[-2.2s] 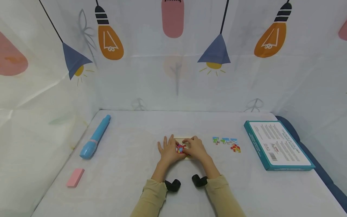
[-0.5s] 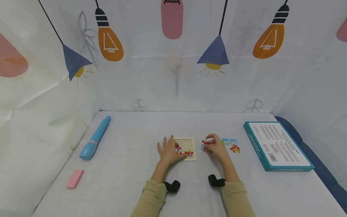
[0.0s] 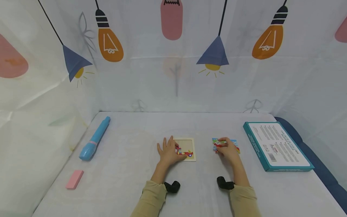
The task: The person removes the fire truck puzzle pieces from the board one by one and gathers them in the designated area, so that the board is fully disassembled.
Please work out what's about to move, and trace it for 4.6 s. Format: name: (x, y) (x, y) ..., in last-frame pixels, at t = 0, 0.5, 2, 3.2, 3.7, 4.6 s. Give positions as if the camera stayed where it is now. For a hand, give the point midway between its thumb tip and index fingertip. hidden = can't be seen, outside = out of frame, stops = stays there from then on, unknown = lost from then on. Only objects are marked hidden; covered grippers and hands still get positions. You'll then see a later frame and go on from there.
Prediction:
red fire truck center puzzle piece: (217, 146) (224, 147) hidden (227, 150) stops
left hand: (182, 154) (182, 154) (183, 154) (182, 149) (182, 149) (176, 148)
right hand: (219, 146) (227, 147) (221, 142) (195, 141) (189, 142) (179, 149)

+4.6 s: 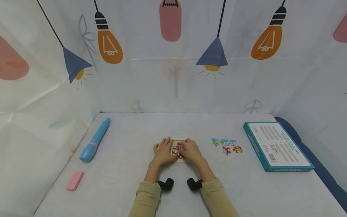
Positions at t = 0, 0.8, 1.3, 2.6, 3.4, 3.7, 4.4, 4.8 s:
red and white truck cab puzzle piece: (176, 150) (175, 150) (182, 145) (207, 143) (218, 148) stops
right hand: (179, 150) (177, 149) (184, 144) (212, 143) (223, 148) (223, 149) (216, 144) (206, 143)

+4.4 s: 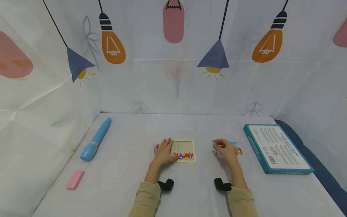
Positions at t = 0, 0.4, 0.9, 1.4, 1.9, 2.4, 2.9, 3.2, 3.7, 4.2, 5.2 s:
red and yellow rear wheel corner puzzle piece: (190, 156) (190, 156) (190, 156) (190, 156) (190, 156) (190, 154) (199, 150) (208, 150) (222, 152) (235, 157) (237, 159)
right hand: (216, 145) (207, 145) (199, 147) (191, 155) (189, 158) (191, 154) (200, 150) (209, 149) (225, 151) (238, 157) (239, 157)

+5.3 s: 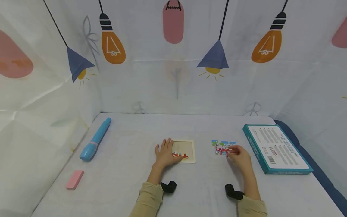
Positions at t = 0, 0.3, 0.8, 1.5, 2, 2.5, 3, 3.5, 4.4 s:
red puzzle piece with blue front wheel: (183, 156) (183, 156) (183, 156) (183, 156) (181, 157) (181, 157) (181, 156) (193, 152) (221, 156)
right hand: (231, 153) (217, 151) (197, 150) (188, 154) (184, 159) (185, 159) (185, 158) (198, 152) (228, 157)

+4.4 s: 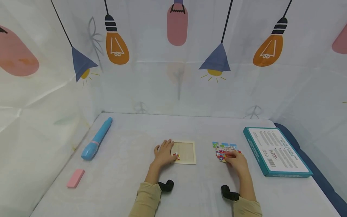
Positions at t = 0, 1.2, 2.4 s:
right hand: (228, 159) (211, 148) unknown

